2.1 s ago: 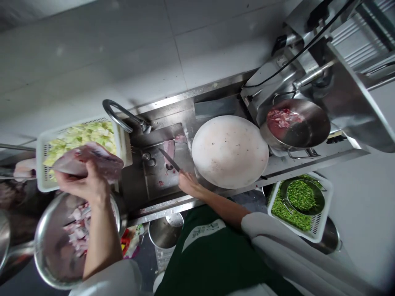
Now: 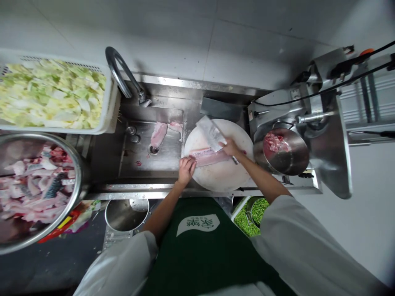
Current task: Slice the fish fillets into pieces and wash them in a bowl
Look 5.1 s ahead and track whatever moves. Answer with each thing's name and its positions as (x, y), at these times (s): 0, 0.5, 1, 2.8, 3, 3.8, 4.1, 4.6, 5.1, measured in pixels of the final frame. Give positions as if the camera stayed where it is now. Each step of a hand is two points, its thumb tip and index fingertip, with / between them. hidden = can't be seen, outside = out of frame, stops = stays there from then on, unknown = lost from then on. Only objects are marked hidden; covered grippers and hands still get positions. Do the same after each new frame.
steel cleaver: hidden (223, 127) (210, 126) hidden (178, 151) (251, 168) (220, 154) (209, 157) (200, 144)
long pink fish fillet: (215, 155) (217, 154) (212, 155) (117, 170) (113, 169) (216, 146) stops
left hand: (195, 163)/(196, 161) (199, 165)/(199, 161) (198, 163)/(200, 162) (117, 172)/(113, 175) (113, 167)/(109, 170) (202, 165)/(205, 157) (199, 168)/(199, 164) (203, 163)/(203, 160) (203, 164)/(203, 160)

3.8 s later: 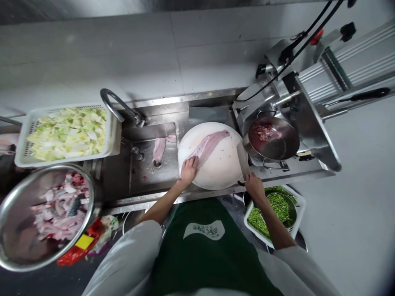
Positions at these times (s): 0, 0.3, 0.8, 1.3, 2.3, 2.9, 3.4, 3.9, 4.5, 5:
steel cleaver: (243, 160) (210, 153) (201, 157) (191, 148) (198, 138) (225, 141) (214, 134) (242, 166) (208, 157) (200, 152)
pink fish fillet section: hidden hidden hidden hidden hidden hidden hidden (200, 133) (192, 163) (199, 171)
left hand: (196, 166)/(198, 158) (194, 169)/(193, 166) (197, 164)/(197, 162) (198, 165)/(197, 162) (204, 155)/(204, 150) (208, 143)/(209, 143) (211, 143)/(209, 137) (206, 133)/(201, 133) (190, 163)/(186, 166) (180, 175)/(182, 177)
right hand: (248, 175)/(248, 178) (223, 168)/(224, 169) (212, 166)/(211, 167) (205, 161)/(206, 162) (210, 149)/(211, 149) (239, 156)/(239, 157) (225, 146)/(225, 146) (256, 184)/(255, 186) (220, 169)/(219, 169) (210, 170)/(212, 170)

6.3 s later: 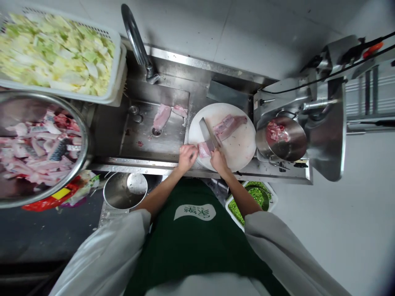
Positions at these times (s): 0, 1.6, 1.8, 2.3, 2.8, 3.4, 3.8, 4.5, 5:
steel cleaver: (208, 135) (205, 121) (212, 114) (207, 144) (205, 128) (211, 120) (202, 152) (225, 137) (205, 130)
pink fish fillet section: (220, 131) (220, 131) (220, 131) (220, 131) (220, 131) (220, 131) (221, 123) (209, 141) (203, 143)
left hand: (196, 150)/(197, 149) (204, 152)/(205, 151) (188, 146)/(189, 146) (201, 151)/(202, 151) (205, 151)/(207, 152) (203, 148)/(204, 149) (229, 124)/(225, 119) (208, 137)/(201, 141) (200, 144)/(200, 144)
right hand: (213, 150)/(214, 149) (210, 137)/(212, 137) (211, 142)/(214, 139) (211, 159)/(212, 159) (210, 148)/(210, 148) (216, 137)/(217, 138) (207, 161)/(204, 159) (228, 153)/(226, 152) (213, 147)/(211, 147)

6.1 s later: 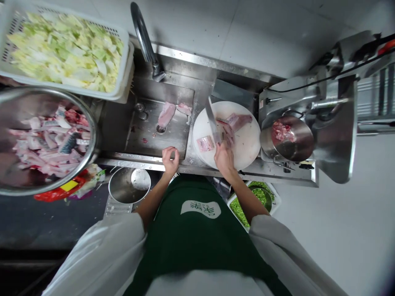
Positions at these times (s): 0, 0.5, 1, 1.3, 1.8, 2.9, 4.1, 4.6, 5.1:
steel cleaver: (212, 122) (212, 128) (211, 130) (211, 130) (215, 145) (209, 131) (207, 120) (219, 144) (212, 138)
pink fish fillet section: (235, 122) (235, 122) (235, 122) (235, 122) (235, 122) (235, 122) (235, 122) (235, 122) (243, 117)
left hand: (177, 151)/(178, 151) (203, 138)/(204, 138) (184, 148)/(185, 149) (181, 147)/(182, 148) (210, 146)/(212, 145) (191, 143)/(192, 143) (209, 140)/(210, 140) (220, 106)/(217, 106) (248, 121)/(243, 118)
right hand: (216, 148)/(218, 146) (219, 147)/(218, 145) (217, 148)/(217, 146) (216, 147)/(219, 144) (219, 158)/(218, 158) (213, 147)/(214, 146) (215, 142)/(215, 136) (228, 162)/(226, 162) (219, 155)/(215, 153)

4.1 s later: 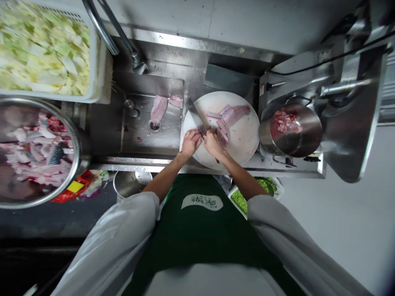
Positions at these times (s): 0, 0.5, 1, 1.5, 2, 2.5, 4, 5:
steel cleaver: (197, 117) (212, 143) (204, 136) (217, 129) (214, 144) (201, 127) (206, 144) (202, 144)
pink fish fillet section: (230, 114) (230, 114) (237, 109) (201, 137) (200, 140) (200, 140) (200, 140) hidden
left hand: (201, 138)/(203, 138) (209, 100)/(206, 100) (243, 113)/(237, 111) (192, 137)/(189, 138) (205, 143)/(206, 140) (182, 141)/(183, 141) (196, 141)/(197, 142) (202, 93)/(204, 92)
right hand: (207, 140)/(208, 134) (222, 162)/(221, 161) (212, 154)/(209, 152) (221, 148)/(222, 145) (219, 159)/(218, 158) (211, 144)/(211, 142) (214, 161)/(215, 161) (214, 161)/(212, 160)

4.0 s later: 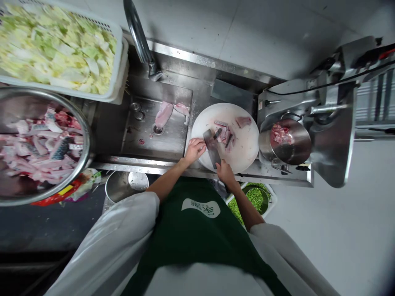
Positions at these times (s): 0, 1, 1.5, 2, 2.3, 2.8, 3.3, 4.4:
steel cleaver: (212, 149) (209, 148) (201, 132) (225, 139) (226, 115) (217, 150) (224, 119) (253, 135)
tapered fish tail piece: (243, 122) (243, 122) (246, 124) (213, 139) (210, 143) (210, 143) (210, 143) (217, 137)
left hand: (203, 146)/(204, 147) (216, 104)/(217, 102) (251, 130)/(249, 127) (214, 143)/(207, 136) (183, 148)/(183, 149) (210, 146)/(211, 145) (200, 142)/(200, 139) (221, 134)/(219, 125)
right hand: (219, 165)/(219, 166) (220, 165)/(218, 164) (211, 159)/(208, 155) (228, 155)/(227, 153) (224, 143)/(224, 142) (221, 165)/(220, 164) (226, 138)/(228, 133) (251, 149)/(250, 153)

